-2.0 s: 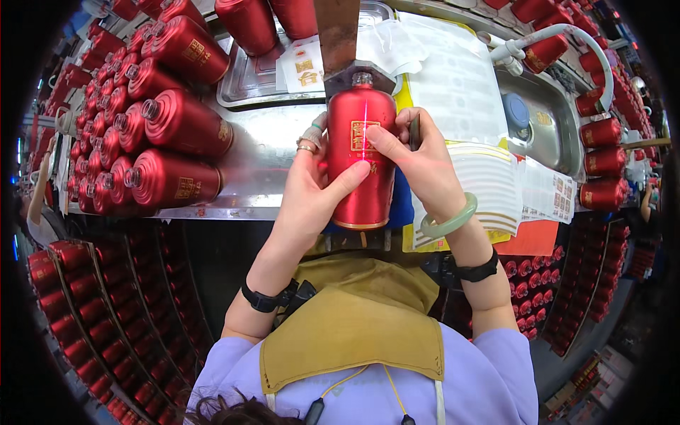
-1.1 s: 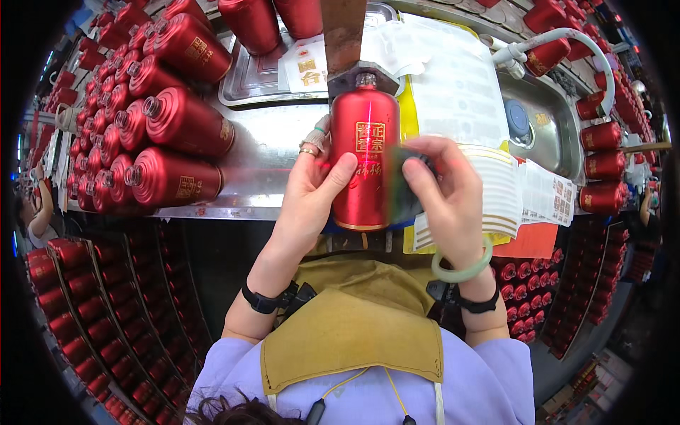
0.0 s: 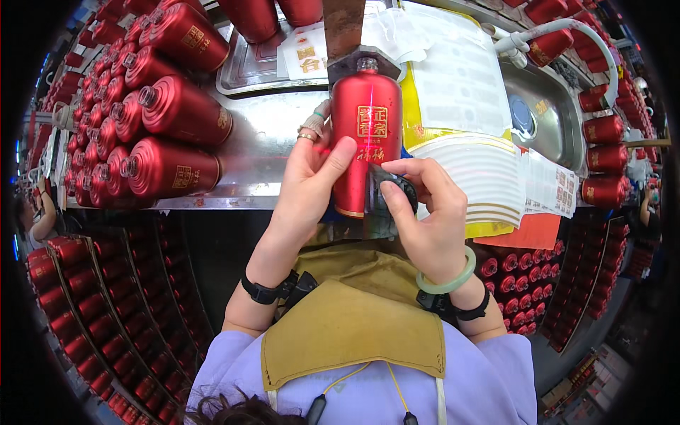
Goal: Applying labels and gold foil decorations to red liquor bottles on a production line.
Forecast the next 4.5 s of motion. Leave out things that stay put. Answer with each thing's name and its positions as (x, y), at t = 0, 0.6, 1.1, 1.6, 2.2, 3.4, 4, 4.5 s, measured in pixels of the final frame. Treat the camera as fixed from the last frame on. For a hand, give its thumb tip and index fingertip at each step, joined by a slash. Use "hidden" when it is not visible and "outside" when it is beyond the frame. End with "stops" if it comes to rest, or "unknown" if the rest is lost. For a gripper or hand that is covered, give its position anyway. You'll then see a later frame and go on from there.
red bottle with square gold emblem: (365, 140) (365, 145) (366, 146) (366, 146) (367, 142) (224, 110) stops
red liquor bottle: (301, 10) (301, 10) (301, 10) (301, 10) (301, 10) outside (439, 130) (375, 161)
dark green scraper: (391, 193) (367, 127) (383, 198) (344, 96) (445, 33) outside (522, 89) (422, 119)
left hand: (351, 139)/(335, 103) (376, 162)/(332, 107) (303, 131)/(298, 107) (279, 127)/(292, 108) (332, 105)/(339, 97) (258, 116)/(190, 97) (434, 218)/(385, 61) (389, 136)/(366, 111)
right hand: (392, 182)/(396, 164) (385, 136)/(371, 111) (400, 206)/(377, 206) (360, 118)/(347, 104) (451, 40)/(453, 20) outside (477, 100)/(471, 57) (394, 112)/(388, 92)

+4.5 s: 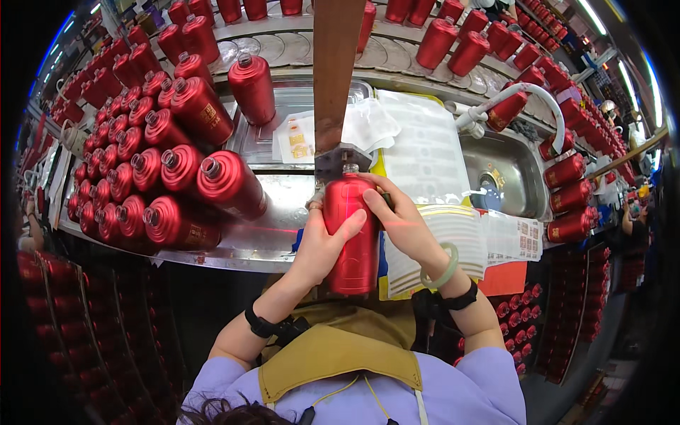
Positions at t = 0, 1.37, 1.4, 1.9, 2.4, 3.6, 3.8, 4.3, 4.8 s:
red liquor bottle: (351, 234) (349, 219) (350, 220) (345, 221) stops
dark green scraper: (387, 199) hidden hidden hidden (384, 192) (384, 186) stops
gold character decal: (297, 140) hidden hidden (361, 108) (347, 211) (342, 204) stops
left hand: (360, 214)/(344, 193) (365, 232)/(316, 180) (365, 232)/(316, 181) (350, 218)/(324, 183) (315, 197)/(323, 177) (355, 229)/(324, 185) stops
right hand: (365, 195)/(361, 178) (351, 122)/(352, 106) (350, 121)/(351, 104) (371, 95)/(368, 89) (356, 192)/(351, 183) (352, 189)/(353, 175) unknown

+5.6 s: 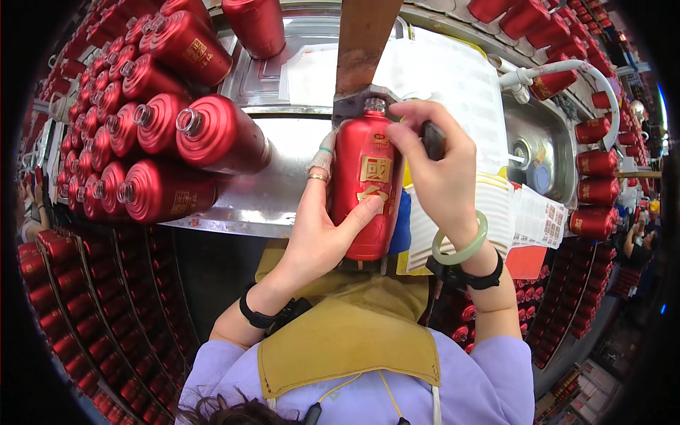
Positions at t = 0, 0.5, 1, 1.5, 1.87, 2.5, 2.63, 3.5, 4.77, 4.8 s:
dark green scraper: (432, 139) (429, 165) (425, 138) (373, 134) (373, 101) (424, 162) (423, 162) (422, 178) (398, 133) (389, 142)
left hand: (378, 198)/(340, 139) (364, 157)/(343, 115) (374, 169)/(342, 118) (375, 169)/(342, 119) (373, 169)/(342, 122) (362, 156)/(341, 116) (361, 156)/(339, 117) (365, 186)/(338, 132) (381, 194)/(339, 136) (379, 193)/(338, 136)
right hand: (395, 130)/(395, 116) (387, 155)/(399, 126) (377, 134)/(386, 128) (389, 117)/(374, 103) (400, 98)/(385, 83) (379, 161)/(394, 126) (379, 161)/(396, 124) (375, 191)/(402, 127) (411, 150)/(400, 127) (408, 153)/(397, 134)

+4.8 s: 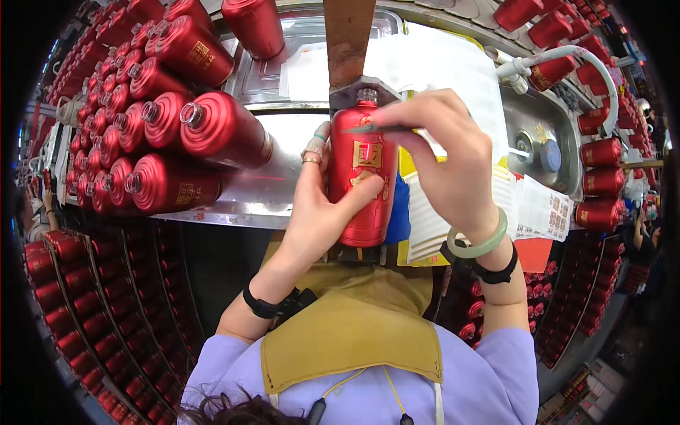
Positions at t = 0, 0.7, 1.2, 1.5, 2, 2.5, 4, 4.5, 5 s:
dark green scraper: (380, 129) (357, 238) (416, 161) (440, 154) (430, 135) (340, 115) (523, 144) (494, 129) (468, 118)
large white cover sheet: (459, 74) (459, 74) (459, 74) (459, 74) (459, 74) (459, 74) (459, 74) (473, 98) (466, 82)
left hand: (375, 180)/(335, 128) (334, 155)/(335, 130) (362, 177)/(332, 130) (376, 214)/(376, 152) (364, 150)/(373, 107) (254, 133)/(298, 109) (364, 236)/(377, 179) (324, 191)/(327, 143) (314, 184)/(325, 140)
right hand: (400, 139)/(387, 120) (382, 233)/(367, 225) (412, 165)/(436, 148) (440, 159)/(456, 143) (447, 142)/(440, 117) (358, 127)/(340, 105) (505, 129)/(517, 134) (454, 160)/(456, 160) (464, 124)/(466, 121)

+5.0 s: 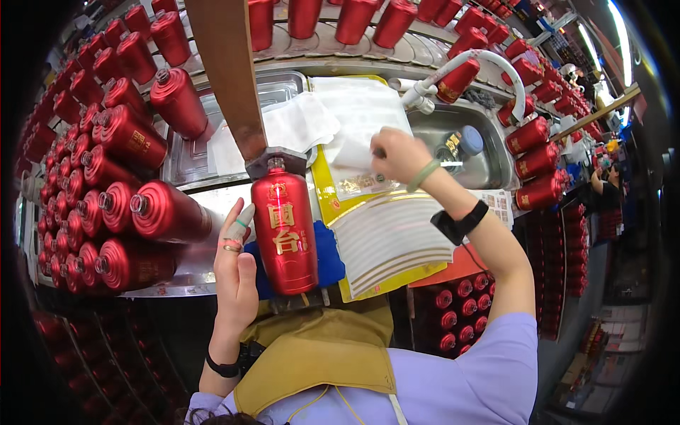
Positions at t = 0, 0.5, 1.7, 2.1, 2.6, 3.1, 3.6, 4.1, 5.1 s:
dark green scraper: (379, 153) hidden hidden hidden hidden hidden hidden hidden (473, 86)
large white cover sheet: (361, 125) (355, 98) (537, 221) (507, 250) hidden hidden hidden hidden hidden
small white cover sheet: (280, 127) (280, 127) (280, 127) (280, 127) (280, 127) (278, 124) (240, 145) (246, 144) (413, 83)
left hand: (243, 249)/(248, 209) (225, 243)/(235, 207) (198, 233)/(218, 193) (204, 240)/(224, 189) (212, 263)/(226, 207) (191, 252)/(199, 208) (199, 254)/(207, 214) (216, 243)/(218, 211) (229, 260)/(236, 210)
right hand: (376, 160)/(378, 156) (365, 128)/(365, 114) (544, 246)/(548, 243) (498, 263)/(498, 261) (389, 135)/(389, 130) (311, 126)/(313, 117) (262, 136)/(254, 123) (247, 134)/(238, 124) (452, 70)/(451, 68)

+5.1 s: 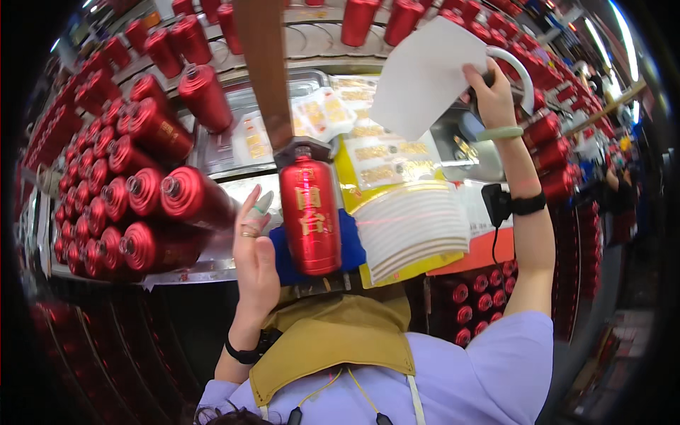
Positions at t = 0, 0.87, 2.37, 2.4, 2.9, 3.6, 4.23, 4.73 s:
dark green scraper: (483, 81) hidden hidden hidden hidden (418, 125) (381, 238) (370, 237)
small white cover sheet: (427, 79) (525, 241) hidden hidden hidden hidden hidden hidden
gold strip decal with green seal: (468, 148) (468, 148) (468, 148) (468, 148) (439, 143) (370, 161) (314, 254) (318, 247)
left hand: (258, 238)/(264, 195) (252, 225)/(267, 191) (280, 226)/(270, 194) (278, 226)/(268, 195) (262, 227)/(256, 196) (338, 163)/(340, 129) (283, 257)/(279, 231) (289, 245)/(282, 229)
right hand: (463, 66)/(462, 65) (523, 249)/(522, 247) (480, 177)/(477, 176) (469, 166)/(463, 167) (430, 130)/(430, 137) (379, 142)/(386, 131) (350, 246)/(344, 228) (342, 236)/(344, 235)

